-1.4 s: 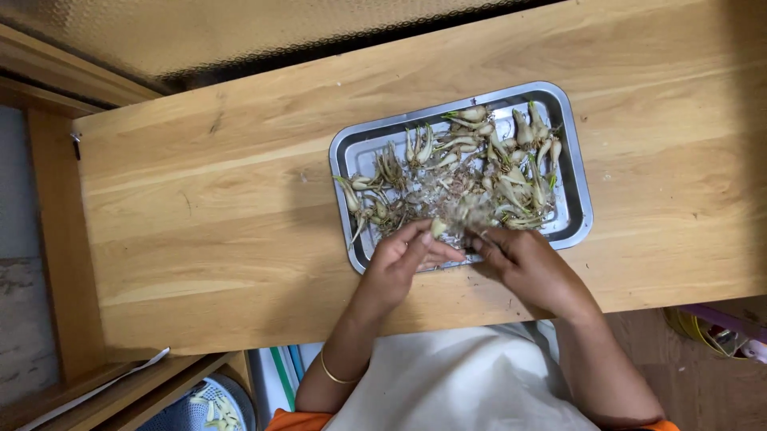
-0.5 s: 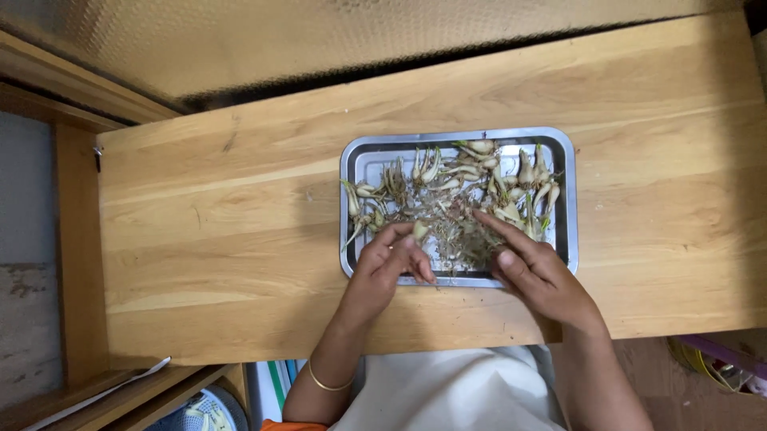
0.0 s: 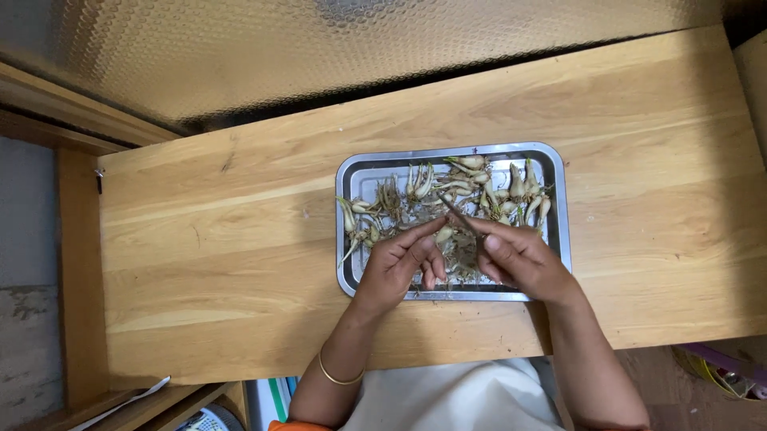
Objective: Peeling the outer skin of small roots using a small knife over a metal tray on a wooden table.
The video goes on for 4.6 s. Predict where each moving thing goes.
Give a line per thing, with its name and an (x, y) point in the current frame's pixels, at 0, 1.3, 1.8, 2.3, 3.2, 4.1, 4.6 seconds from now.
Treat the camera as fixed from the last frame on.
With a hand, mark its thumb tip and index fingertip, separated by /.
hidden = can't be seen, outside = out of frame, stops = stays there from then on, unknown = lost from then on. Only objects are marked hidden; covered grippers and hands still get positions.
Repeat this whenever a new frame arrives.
small knife with yellow handle: (481, 239) (481, 261) (477, 269) (465, 267) (466, 264) (467, 277) (480, 273)
small pale root bulb: (442, 235) (440, 241) (440, 245) (440, 242) (436, 242) (441, 255) (448, 252)
left hand: (430, 241)/(446, 219) (430, 246)/(445, 231) (434, 249)/(443, 234) (437, 250)/(444, 242) (432, 246)/(441, 233) (438, 258)/(447, 256) (438, 253)/(453, 243)
right hand: (490, 242)/(459, 218) (487, 262)/(461, 231) (482, 260)/(462, 233) (464, 277)/(449, 234) (471, 274)/(460, 227) (476, 282)/(458, 240) (491, 270)/(464, 239)

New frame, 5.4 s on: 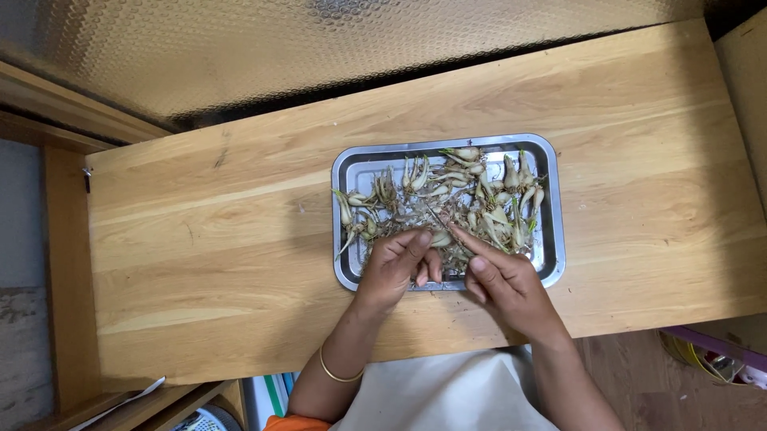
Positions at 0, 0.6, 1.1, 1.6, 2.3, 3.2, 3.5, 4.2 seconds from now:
small knife with yellow handle: (471, 261) (478, 269) (480, 262) (499, 258) (482, 264) (481, 274) (482, 273) (474, 268)
small pale root bulb: (439, 239) (442, 246) (444, 243) (447, 246) (447, 246) (451, 257) (444, 245) (449, 250)
left hand: (427, 232)/(444, 242) (439, 255)/(437, 238) (439, 251)/(438, 235) (442, 255)/(446, 239) (441, 253)/(447, 238) (447, 265)/(447, 254) (434, 249)/(439, 240) (440, 256)/(444, 246)
right hand: (475, 263)/(452, 230) (481, 273)/(458, 234) (487, 266)/(461, 226) (509, 239)/(473, 221) (485, 271)/(462, 233) (486, 267)/(464, 245) (492, 267)/(460, 236) (483, 273)/(459, 245)

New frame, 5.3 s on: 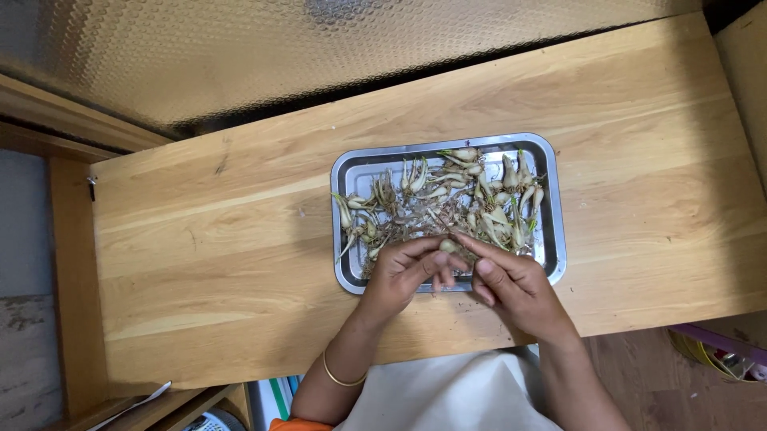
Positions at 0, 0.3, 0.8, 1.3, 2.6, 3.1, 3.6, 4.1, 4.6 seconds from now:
small knife with yellow handle: (477, 266) (493, 260) (468, 276) (468, 273) (490, 263) (476, 257) (459, 286) (468, 274) (468, 281)
small pale root bulb: (447, 245) (443, 245) (438, 256) (411, 243) (428, 268) (425, 264) (428, 260) (424, 266) (431, 262)
left hand: (444, 255)/(456, 239) (439, 253)/(443, 228) (432, 266)/(430, 242) (410, 245)/(409, 233) (431, 277)/(433, 254) (429, 274)/(431, 252) (420, 275)/(430, 255) (428, 272)/(429, 249) (430, 272)/(434, 252)
right hand: (481, 264)/(456, 237) (500, 251)/(471, 223) (465, 292)/(457, 238) (471, 280)/(449, 252) (497, 267)/(477, 231) (479, 278)/(472, 241) (459, 302)/(446, 258) (464, 288)/(469, 228) (470, 294)/(452, 253)

